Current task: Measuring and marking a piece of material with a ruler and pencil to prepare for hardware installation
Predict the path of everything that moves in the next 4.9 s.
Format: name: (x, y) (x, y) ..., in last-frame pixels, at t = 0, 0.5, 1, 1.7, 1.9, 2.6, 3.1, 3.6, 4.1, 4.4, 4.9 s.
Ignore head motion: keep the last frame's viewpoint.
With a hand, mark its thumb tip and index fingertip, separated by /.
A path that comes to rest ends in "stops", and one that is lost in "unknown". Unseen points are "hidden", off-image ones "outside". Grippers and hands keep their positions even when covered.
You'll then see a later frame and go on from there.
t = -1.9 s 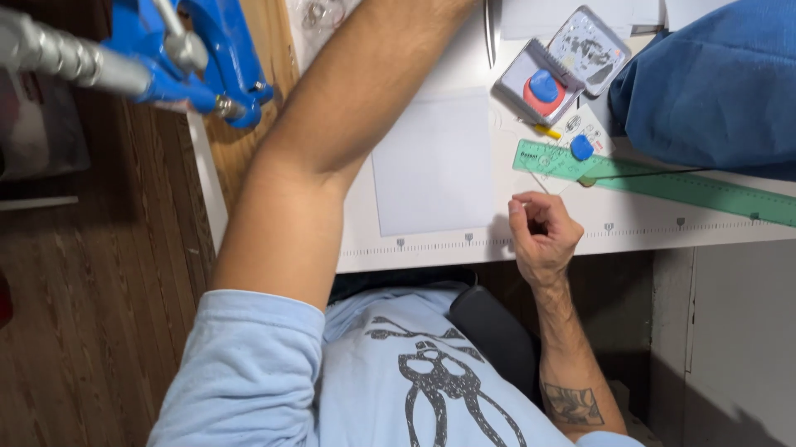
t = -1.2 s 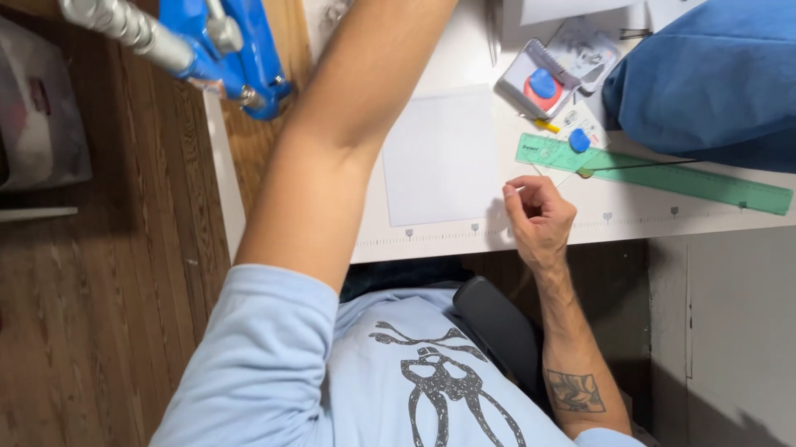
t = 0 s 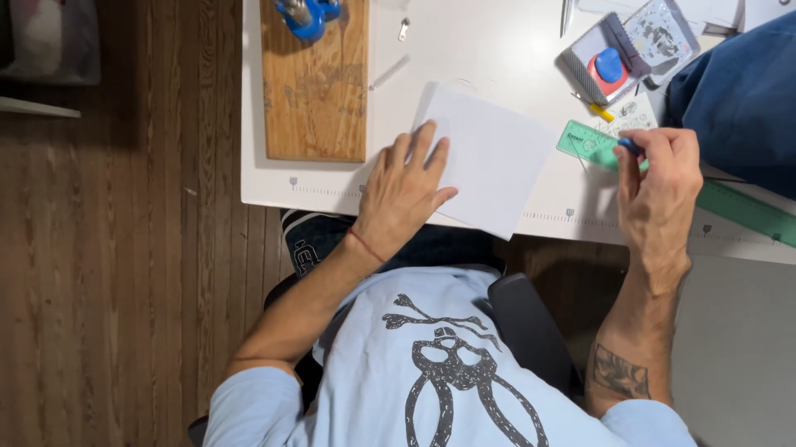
white fabric piece: (483, 159) (472, 157) (466, 154) (461, 155) (461, 156) (463, 155) (471, 151) stops
green plastic ruler: (703, 191) (687, 182) (645, 219) (619, 219) (617, 219) (619, 217) (628, 214) stops
blue tailor's chalk: (628, 145) (709, 198) (661, 217) (641, 245) (636, 245) (674, 238) (511, 180) (508, 181) (510, 181) (511, 180) (521, 165)
left hand: (453, 189)/(443, 136) (495, 230)/(498, 208) (511, 247)/(521, 214) (509, 231)/(506, 207) (509, 228)/(507, 208) (511, 226)/(509, 205) (511, 220)/(508, 206) (497, 209)/(502, 208) (489, 208)/(502, 206) stops
right hand: (627, 146)/(632, 131) (646, 199)/(703, 200) (603, 232)/(655, 217) (578, 224)/(638, 239) (576, 220)/(633, 235) (664, 233)/(673, 232) (518, 174)/(512, 159) (504, 172)/(519, 178) (507, 170)/(524, 178) (508, 168)/(523, 176) (523, 153)/(530, 153)

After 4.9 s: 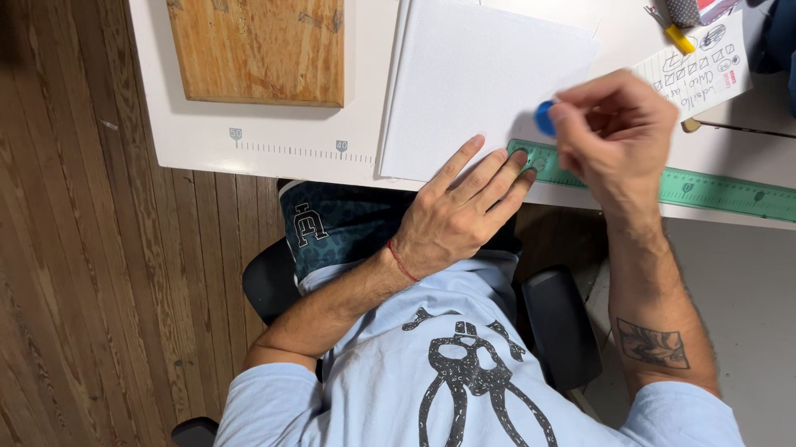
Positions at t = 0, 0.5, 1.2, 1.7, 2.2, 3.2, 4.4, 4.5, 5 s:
white fabric piece: (488, 97) (490, 99) (522, 94) (520, 74) stops
green plastic ruler: (674, 187) (681, 194) (634, 166) (622, 162) (614, 154) (618, 153) (612, 152) stops
blue tailor's chalk: (546, 118) (610, 189) (523, 215) (599, 199) (598, 195) (596, 194) (602, 153) (611, 118) (554, 123)
left hand: (507, 187)/(528, 175) (524, 217)/(519, 159) (477, 235)/(461, 126) (496, 215)/(492, 173) (493, 197)/(484, 164) (490, 196)/(490, 161) (492, 191)/(491, 158) stops
right hand: (557, 104)/(569, 106) (628, 183)/(619, 170) (540, 215)/(525, 200) (620, 203)/(612, 197) (617, 205)/(611, 198) (600, 205)/(601, 192) (607, 109)/(602, 108) (629, 103)/(598, 92) (549, 127)/(558, 112)

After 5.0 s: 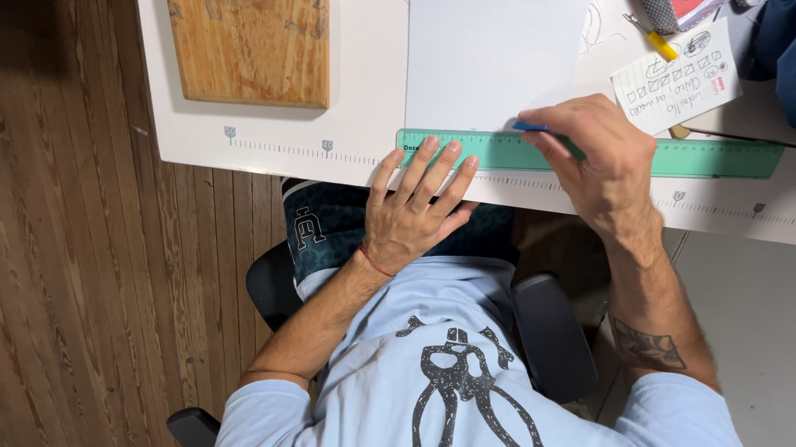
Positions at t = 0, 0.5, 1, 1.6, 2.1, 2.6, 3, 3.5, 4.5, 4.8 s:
blue tailor's chalk: (529, 125) (509, 129) (508, 129) (506, 130) (513, 129) (528, 122) (474, 124) (457, 124) (453, 125) (443, 126)
right hand: (525, 130)/(531, 114) (521, 127)/(517, 123) (516, 127)/(517, 124) (518, 125)/(516, 125) (524, 124)/(523, 126) (537, 121)/(539, 119) (481, 123)/(482, 119) (467, 122)/(461, 121) (459, 129)/(454, 122) (451, 130)/(449, 122)

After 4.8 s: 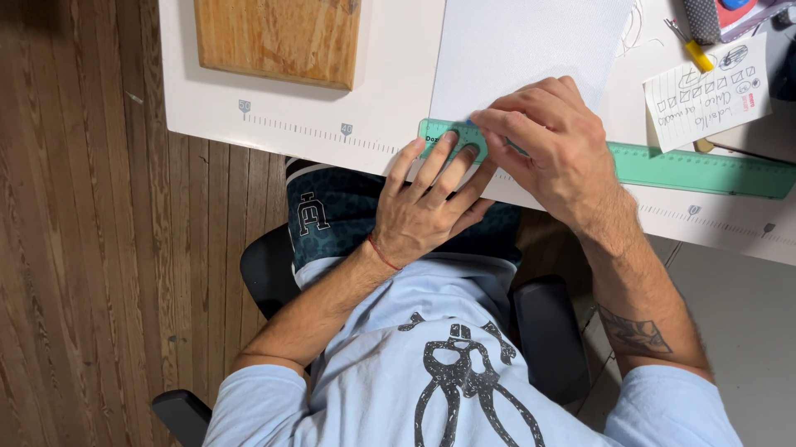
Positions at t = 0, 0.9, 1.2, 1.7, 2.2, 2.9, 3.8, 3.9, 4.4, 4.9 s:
white fabric piece: (525, 70) (525, 70) (525, 70) (525, 70) (525, 70) (520, 80) (505, 77) stops
green plastic ruler: (617, 163) (615, 162) (622, 165) (617, 165) (675, 192) (681, 173) stops
blue tailor's chalk: (470, 120) (470, 121) (480, 121) (686, 108) (677, 107) stops
yellow seam ripper: (696, 55) (696, 55) (696, 55) (696, 55) (696, 55) (656, 96) (494, 154) (496, 147) (487, 147) (485, 151)
left hand: (495, 198)/(492, 159) (494, 199)/(493, 158) (495, 197)/(496, 155) (491, 191)/(495, 161) (532, 225)/(556, 192) (490, 160)/(434, 82) (448, 151)/(421, 63) (451, 148)/(418, 72) (434, 114)/(408, 97) (438, 123)/(411, 65)
right hand: (477, 125)/(477, 118) (476, 126)/(476, 115) (487, 127)/(489, 116) (681, 111)/(723, 97) (726, 92)/(727, 72) (652, 97)/(653, 93) (477, 149)/(496, 146) (476, 146)/(495, 144) (472, 141)/(492, 144) (473, 143)/(488, 145)

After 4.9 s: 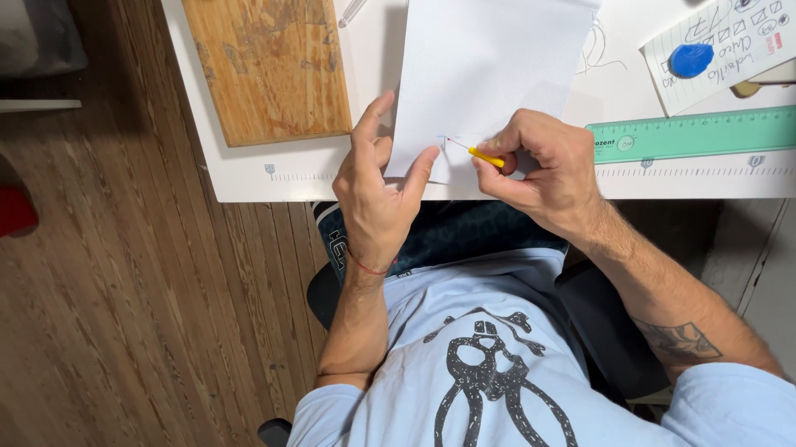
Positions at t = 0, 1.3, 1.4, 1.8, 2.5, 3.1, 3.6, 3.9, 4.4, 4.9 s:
yellow seam ripper: (485, 156) (487, 153) (488, 152) (490, 154) (481, 151) (474, 148) (466, 146) (463, 145) (470, 165) (453, 180)
left hand: (430, 144)/(390, 102) (426, 144)/(410, 132) (425, 145)/(409, 132) (423, 144)/(406, 132) (424, 144)/(408, 134) (423, 146)/(404, 132) (426, 155)/(401, 126) (426, 154)/(402, 128) (432, 151)/(429, 146) (426, 164)/(423, 154)
right hand: (472, 151)/(487, 150) (474, 146)/(489, 153) (475, 147)/(491, 153) (476, 148)/(491, 151) (474, 147)/(492, 158) (476, 156)/(480, 147) (467, 151)/(471, 140) (465, 150)/(465, 140) (463, 165)/(481, 171) (454, 172)/(462, 193)

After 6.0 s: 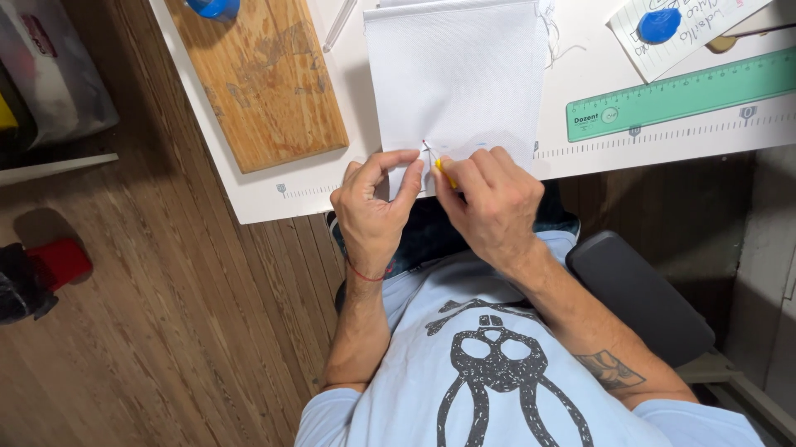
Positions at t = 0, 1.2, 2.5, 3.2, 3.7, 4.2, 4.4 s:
white fabric piece: (455, 97) (453, 98) (449, 100) (451, 102) (425, 122) stops
yellow seam ripper: (442, 166) (432, 116) (514, 147) (510, 155) (499, 167) (496, 174) (495, 174)
left hand: (417, 162)/(414, 152) (408, 160)/(404, 140) (425, 164)/(403, 135) (463, 174)/(351, 133) (417, 168)/(392, 134) (461, 176)/(415, 138) (461, 176)/(416, 137)
right hand: (444, 162)/(451, 173) (421, 126)/(423, 129) (498, 148)/(508, 141) (496, 155)/(504, 147) (487, 168)/(495, 163) (483, 177)/(493, 171) (483, 177)/(492, 171)

